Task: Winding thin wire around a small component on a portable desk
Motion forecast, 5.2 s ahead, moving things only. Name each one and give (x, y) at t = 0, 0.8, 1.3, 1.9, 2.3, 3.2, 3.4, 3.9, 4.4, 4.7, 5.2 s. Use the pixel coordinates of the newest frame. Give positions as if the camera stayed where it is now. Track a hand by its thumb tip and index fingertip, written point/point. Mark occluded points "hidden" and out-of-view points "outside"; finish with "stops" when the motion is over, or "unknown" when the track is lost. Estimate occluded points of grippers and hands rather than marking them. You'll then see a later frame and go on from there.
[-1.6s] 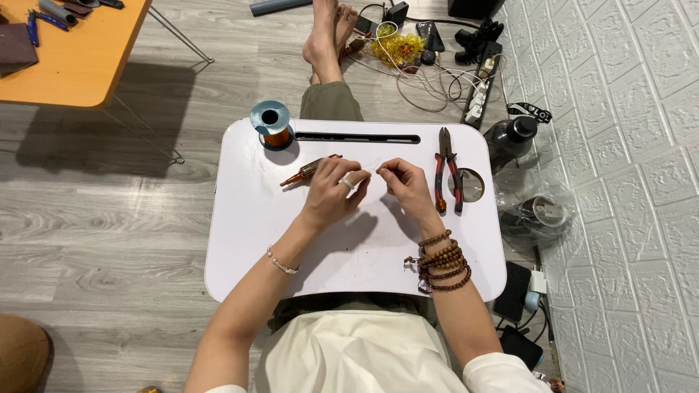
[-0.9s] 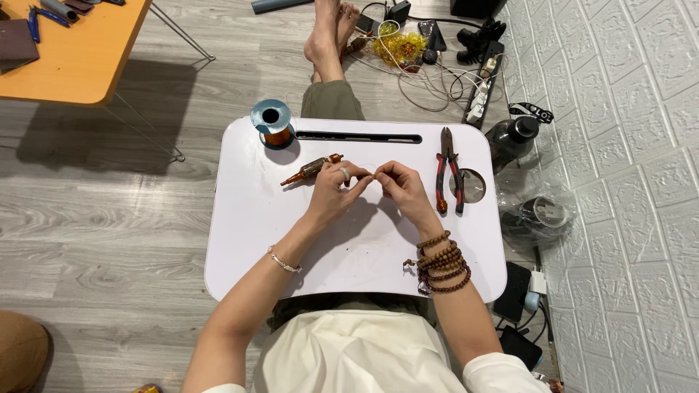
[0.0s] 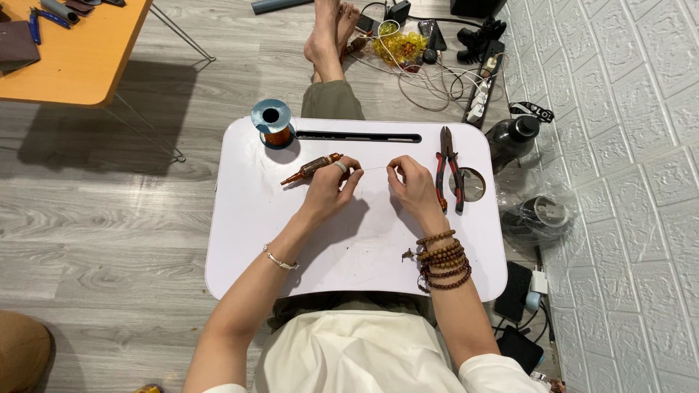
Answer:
thin copper wire strand: (375, 168) (359, 174) hidden hidden hidden (374, 178) (377, 174) (385, 171) (389, 170) (391, 171) (359, 177)
left hand: (362, 171)/(360, 172) (358, 183)/(360, 176) (357, 189)/(356, 185) (359, 192)/(356, 189) (358, 190)/(359, 184) (360, 184)/(363, 182) (359, 184)/(362, 182) (357, 183)/(360, 181) stops
right hand: (388, 169)/(390, 170) (361, 187)/(355, 166) (362, 187)/(363, 185) (363, 188)/(363, 188) (366, 185)/(368, 185) (386, 170)/(387, 174) (396, 167)/(395, 171) (413, 164)/(416, 169) (428, 165)/(430, 167) (433, 168)/(434, 172) (359, 182)/(357, 179)

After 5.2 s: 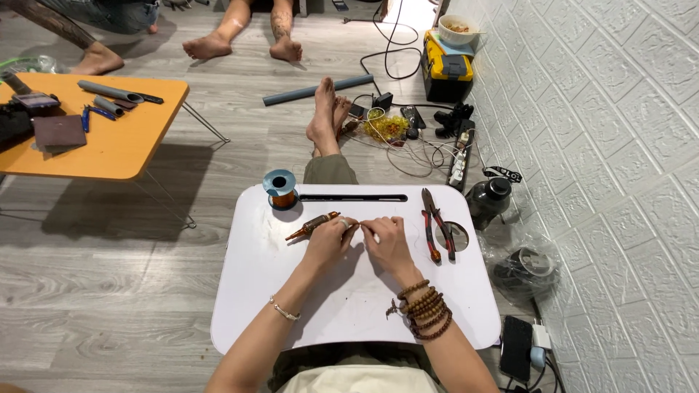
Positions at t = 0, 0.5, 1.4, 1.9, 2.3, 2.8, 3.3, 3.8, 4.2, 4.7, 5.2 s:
right hand: (360, 228)/(358, 225) (373, 217)/(371, 216) (375, 218)/(377, 217) (375, 219)/(377, 219) (375, 219)/(377, 219) (358, 225)/(358, 212) (363, 221)/(362, 221) (374, 217)/(373, 217) (364, 223)/(363, 216) (363, 224)/(363, 225) (367, 227)/(366, 226)

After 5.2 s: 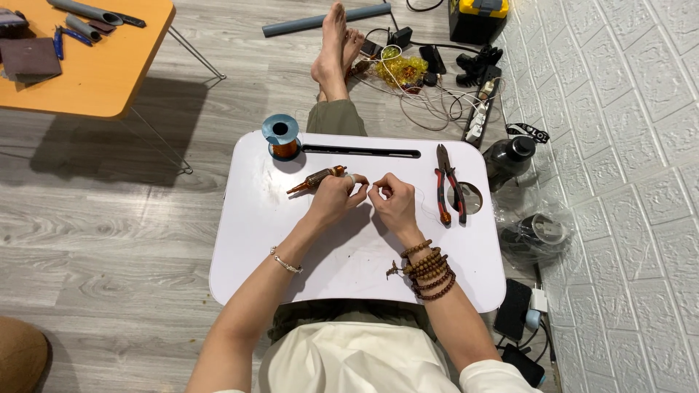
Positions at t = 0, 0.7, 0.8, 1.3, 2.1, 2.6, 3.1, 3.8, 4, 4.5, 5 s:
thin copper wire strand: (370, 183) (376, 181) (378, 180) (388, 175) (401, 172) (404, 185) (386, 189) (362, 196) (355, 198) (364, 189) (361, 190)
left hand: (366, 189)/(367, 185) (361, 186)/(362, 182) (360, 185)/(362, 181) (358, 183)/(359, 181) (357, 181)/(359, 174) (331, 169)/(328, 157) (330, 160)/(329, 153) (333, 169)/(341, 166) (336, 173)/(341, 174) (347, 194)/(345, 185) (350, 191)/(348, 186)
right hand: (374, 190)/(374, 189) (389, 184)/(388, 183) (393, 183)/(393, 180) (417, 174)/(417, 174) (432, 169)/(431, 170) (441, 167)/(438, 169) (428, 157)/(437, 156) (344, 201)/(344, 187) (355, 203)/(357, 200) (372, 192)/(372, 190) (367, 194)/(366, 194)

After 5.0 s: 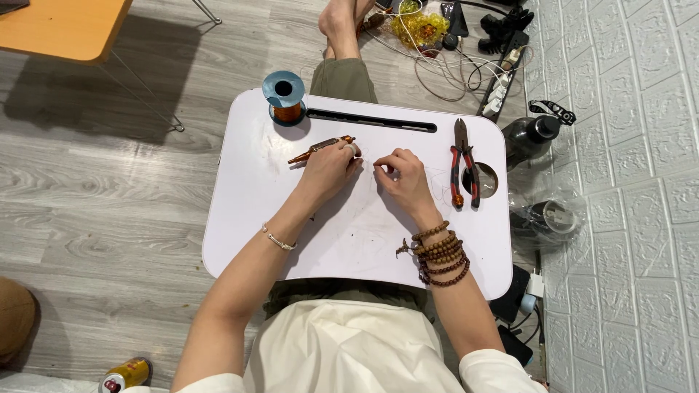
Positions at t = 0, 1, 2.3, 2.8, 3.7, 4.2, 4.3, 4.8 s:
right hand: (376, 168)/(375, 168) (374, 166)/(373, 159) (373, 161)/(368, 157) (377, 161)/(373, 156) (379, 157)/(374, 156) (379, 158)/(372, 159) (382, 156)/(374, 158) (384, 153)/(375, 156)

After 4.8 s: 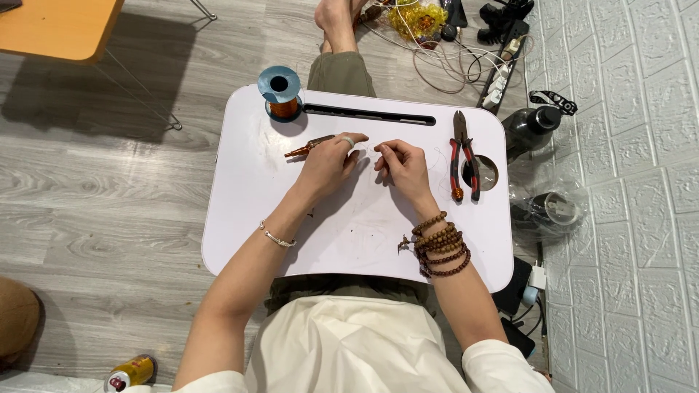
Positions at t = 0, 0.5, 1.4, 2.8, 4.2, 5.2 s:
thin copper wire strand: (371, 147) (372, 148) (371, 157) (396, 144) (386, 156) (401, 156)
left hand: (356, 154)/(362, 145) (361, 157)/(364, 152) (356, 155)/(374, 142) (364, 162)/(364, 158) (362, 159)/(364, 160) (343, 145)/(342, 132)
right hand: (382, 147)/(374, 150) (383, 146)/(376, 150) (377, 158)/(374, 160) (426, 134)/(418, 135) (413, 157)/(415, 160) (444, 159)/(449, 163)

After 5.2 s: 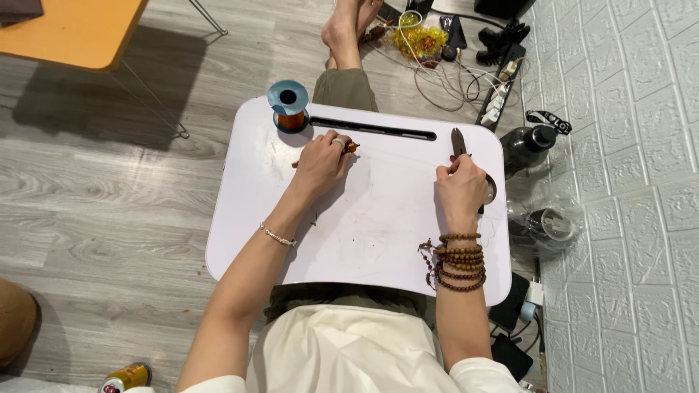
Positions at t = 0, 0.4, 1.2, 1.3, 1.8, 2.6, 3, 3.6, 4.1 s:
brown and copper spindle-shaped component: (328, 154) (341, 154) (349, 163) (348, 162) (355, 164) (352, 168) (362, 180) (368, 187) (368, 187)
thin copper wire strand: (404, 166) (396, 166) (377, 167) (376, 167) (379, 169) (378, 177) (381, 173) (386, 172) (387, 171)
left hand: (348, 155)/(348, 142) (357, 157)/(354, 143) (367, 158)/(369, 147) (365, 157)/(369, 147) (370, 164)/(373, 148) (367, 172)/(368, 163) (377, 187)/(372, 174) (382, 193)/(370, 188) (382, 192)/(371, 187)
right hand: (446, 171)/(451, 174) (425, 168)/(432, 142) (375, 168)/(374, 169) (376, 170)/(375, 170) (384, 172)/(378, 170) (382, 177)/(377, 176) (383, 170)/(380, 169) (386, 162)/(383, 162) (389, 163)/(385, 161)

